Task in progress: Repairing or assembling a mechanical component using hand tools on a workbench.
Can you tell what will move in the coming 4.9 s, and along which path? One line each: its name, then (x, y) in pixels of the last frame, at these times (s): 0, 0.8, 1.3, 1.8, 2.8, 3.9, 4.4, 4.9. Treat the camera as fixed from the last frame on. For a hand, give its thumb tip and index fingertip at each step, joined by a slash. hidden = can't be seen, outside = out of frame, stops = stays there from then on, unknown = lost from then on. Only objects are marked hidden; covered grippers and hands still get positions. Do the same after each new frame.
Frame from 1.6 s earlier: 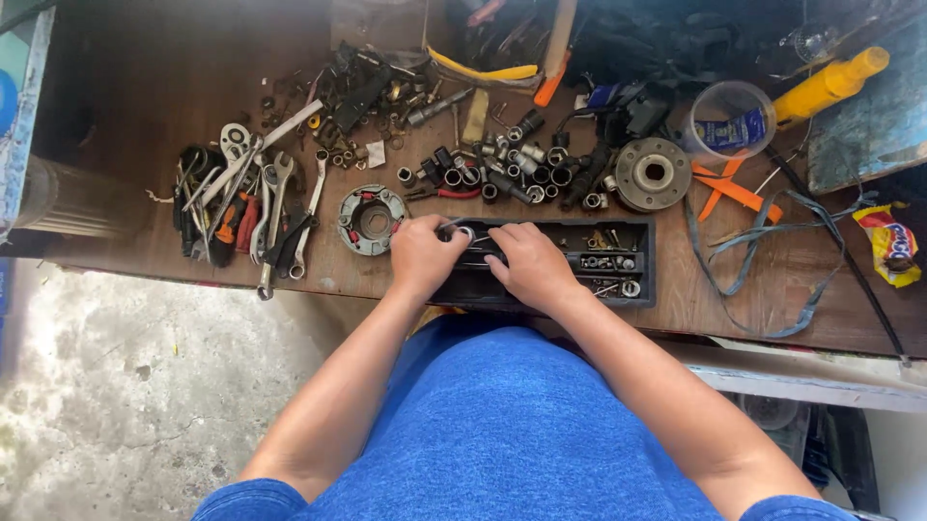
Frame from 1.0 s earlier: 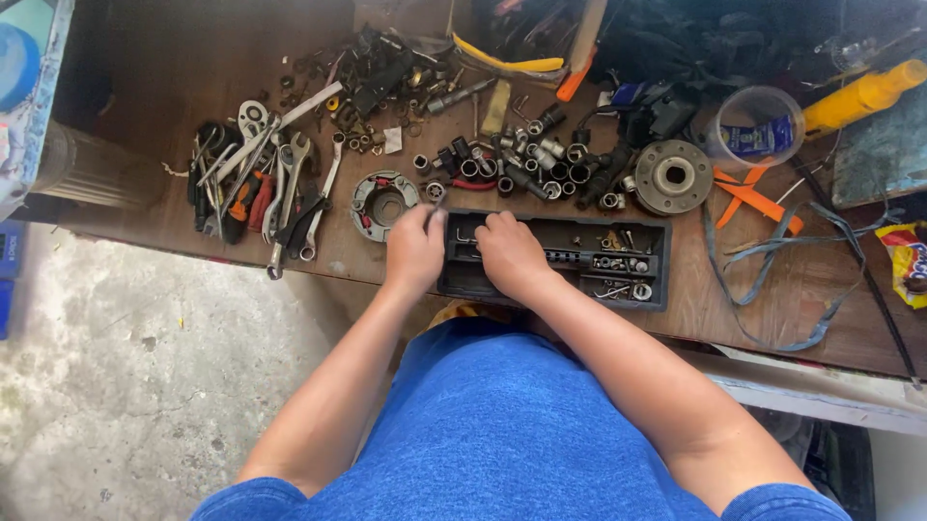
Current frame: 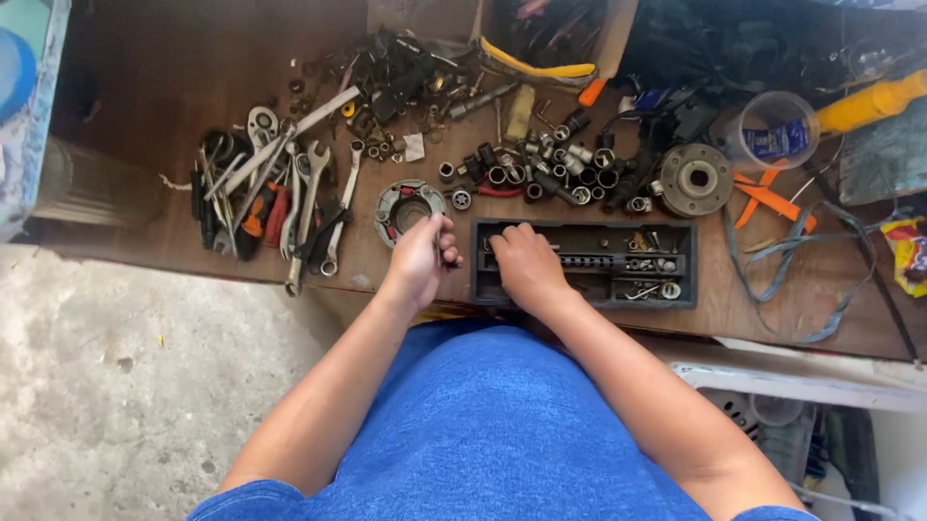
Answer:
black plastic tool tray: (584, 263) (584, 263) (584, 263) (584, 263) (558, 273) stops
bunch of hex keys: (439, 243) (445, 234) (441, 241) (454, 231) (447, 250) (450, 249) (434, 243) (436, 247)
left hand: (432, 215)/(445, 228) (453, 236)/(458, 246) (448, 234)/(457, 240) (440, 196)/(470, 212) (445, 214)/(466, 235) (445, 209)/(470, 231) (421, 207)/(444, 228) (420, 208)/(449, 229)
right hand: (504, 262)/(495, 250) (485, 258)/(481, 241) (483, 262)/(477, 244) (477, 229)/(474, 217) (514, 247)/(519, 247) (505, 249)/(503, 232) (488, 269)/(489, 263) (490, 270)/(493, 258)

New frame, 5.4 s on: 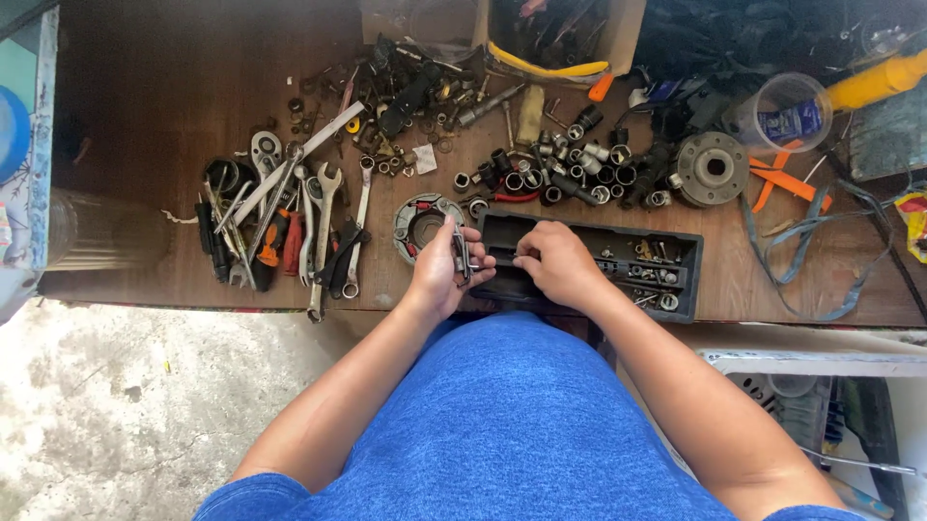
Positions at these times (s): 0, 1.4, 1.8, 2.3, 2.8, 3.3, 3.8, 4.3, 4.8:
bunch of hex keys: (462, 253) (545, 263) (495, 216) (613, 206) (623, 217) (614, 225) stops
left hand: (446, 217)/(475, 235) (541, 224)/(560, 255) (502, 189)/(508, 210) (607, 221)/(606, 214) (600, 220)/(603, 221) (605, 250)/(615, 235) (619, 257)/(612, 260) (618, 243)/(625, 244) (616, 262)/(609, 265)
right hand: (516, 264)/(522, 258) (577, 271)/(573, 243) (688, 272)/(688, 260) (678, 278)/(678, 266) (695, 284)/(693, 271) (647, 267)/(663, 259) (654, 259)/(666, 259) (691, 260)/(696, 256) (682, 260)/(681, 260)

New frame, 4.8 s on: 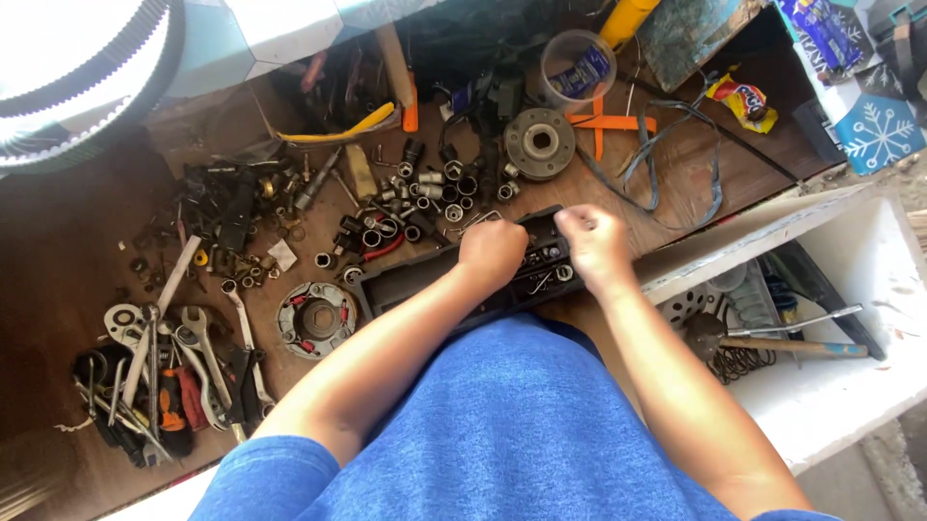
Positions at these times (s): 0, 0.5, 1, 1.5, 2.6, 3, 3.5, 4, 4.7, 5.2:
left hand: (509, 245)/(507, 250) (505, 243)/(503, 247) (500, 242)/(502, 246) (501, 237)/(499, 240) (486, 249)/(483, 247) (480, 258)/(483, 250) (406, 215)/(424, 216) (457, 218)/(461, 214) (454, 209)/(446, 206) (453, 232)/(440, 223)
right hand: (558, 217)/(559, 216) (537, 224)/(543, 220) (573, 218)/(567, 220) (554, 226)/(555, 230) (585, 198)/(582, 223) (545, 257)/(549, 246) (578, 231)/(574, 232) (537, 257)/(547, 254) (540, 256)/(549, 254) (490, 221)/(491, 208)

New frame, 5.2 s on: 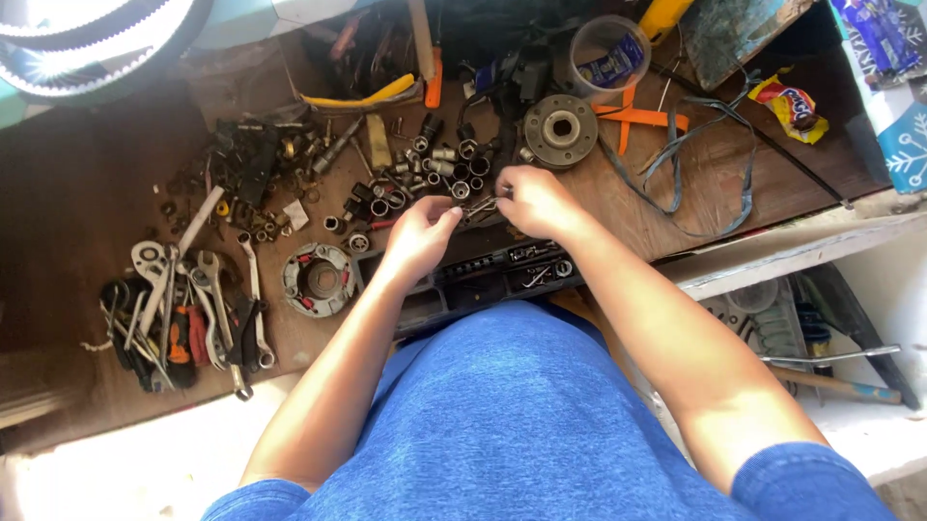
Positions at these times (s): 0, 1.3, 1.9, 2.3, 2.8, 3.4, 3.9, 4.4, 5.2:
handful of screwdriver bits: hidden hidden hidden hidden hidden hidden hidden (491, 244) (419, 258)
left hand: (458, 209)/(448, 200) (527, 258)/(523, 250) (523, 257)/(519, 257) (472, 211)/(465, 213) (434, 254)/(432, 243) (423, 257)/(423, 245) (447, 218)/(460, 238) (429, 220)/(451, 234) (426, 220)/(447, 237)
right hand: (499, 203)/(502, 191) (536, 249)/(545, 249) (537, 251)/(546, 251) (545, 219)/(550, 217) (529, 243)/(539, 239) (543, 240)/(551, 235) (527, 241)/(536, 236) (503, 239)/(514, 235) (523, 240)/(529, 241)

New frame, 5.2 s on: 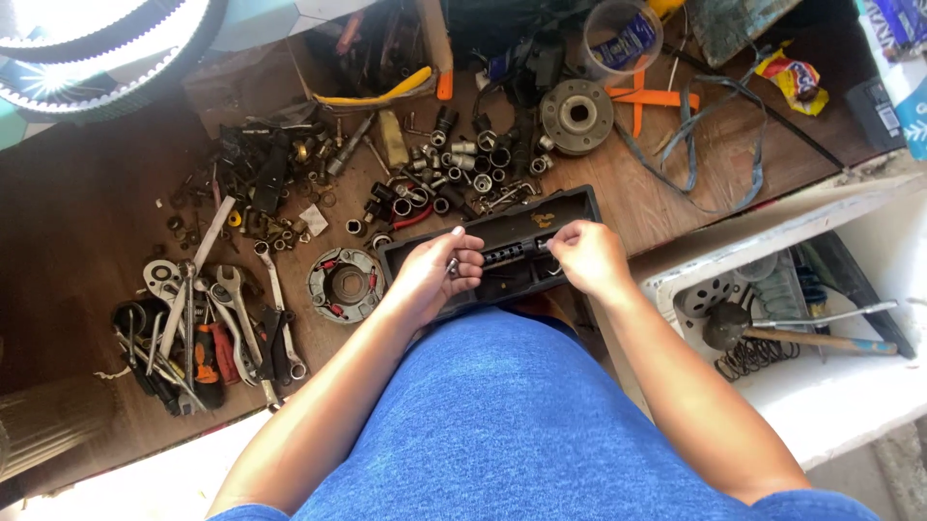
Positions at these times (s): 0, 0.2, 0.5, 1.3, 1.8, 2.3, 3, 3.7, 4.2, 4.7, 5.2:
handful of screwdriver bits: (452, 266) (467, 264) (472, 265) (457, 266) (449, 274) (455, 258) hidden hidden hidden (402, 286) (457, 228)
silver L-shaped hex key: (564, 268) (564, 268) (564, 268) (564, 268) (564, 268) hidden hidden hidden (565, 218) (527, 184) hidden
left hand: (458, 228)/(479, 244) (470, 218)/(498, 235) (485, 229)/(499, 251) (468, 229)/(480, 247) (440, 226)/(471, 236) (452, 228)/(463, 244) (408, 255)/(412, 275) (408, 258)/(417, 276) (408, 256)/(418, 269) (406, 253)/(417, 263) (423, 182)/(465, 204)
right hand: (551, 243)/(556, 243) (556, 236)/(555, 226) (586, 235)/(595, 227) (597, 221)/(593, 218) (567, 227)/(574, 229) (499, 252)/(481, 230) (568, 262)/(554, 260) (543, 264)/(544, 240) (564, 198)/(561, 203) (542, 189)/(539, 174) (592, 219)/(584, 204)

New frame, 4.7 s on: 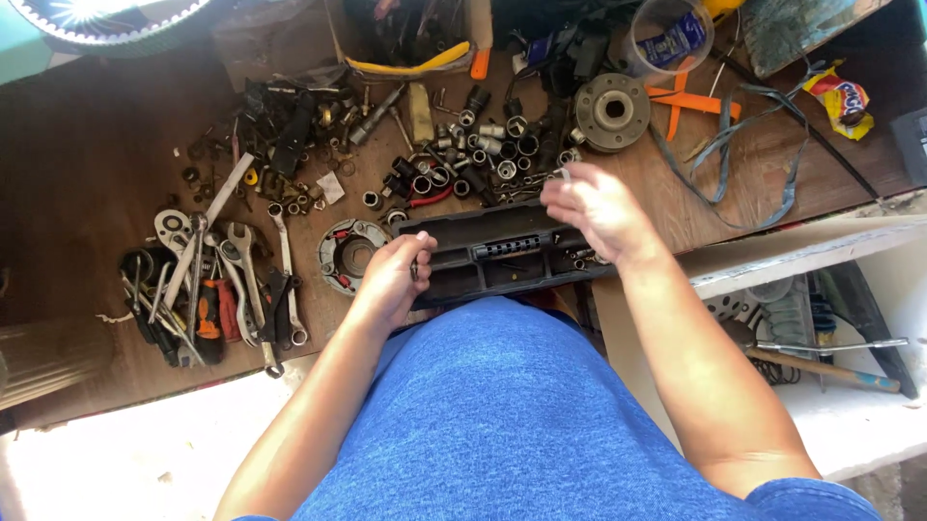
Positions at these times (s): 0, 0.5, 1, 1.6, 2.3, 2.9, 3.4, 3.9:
handful of screwdriver bits: (414, 269) (477, 215) hidden hidden hidden hidden hidden hidden
slim chrome socket: hidden hidden hidden hidden hidden hidden (534, 240) (514, 185)
left hand: (422, 236)/(432, 247) (448, 164)/(486, 191) (502, 172)/(490, 170) (573, 260)/(571, 256) (564, 262)/(564, 262) (560, 250)/(549, 252) (523, 240)/(522, 245) (522, 189)/(506, 176)
right hand: (568, 183)/(565, 167) (616, 219)/(609, 203) (599, 265)/(603, 264) (611, 242)/(610, 243) (617, 250)/(615, 253) (598, 260)/(600, 260) (599, 265)/(598, 263) (584, 214)/(585, 211)

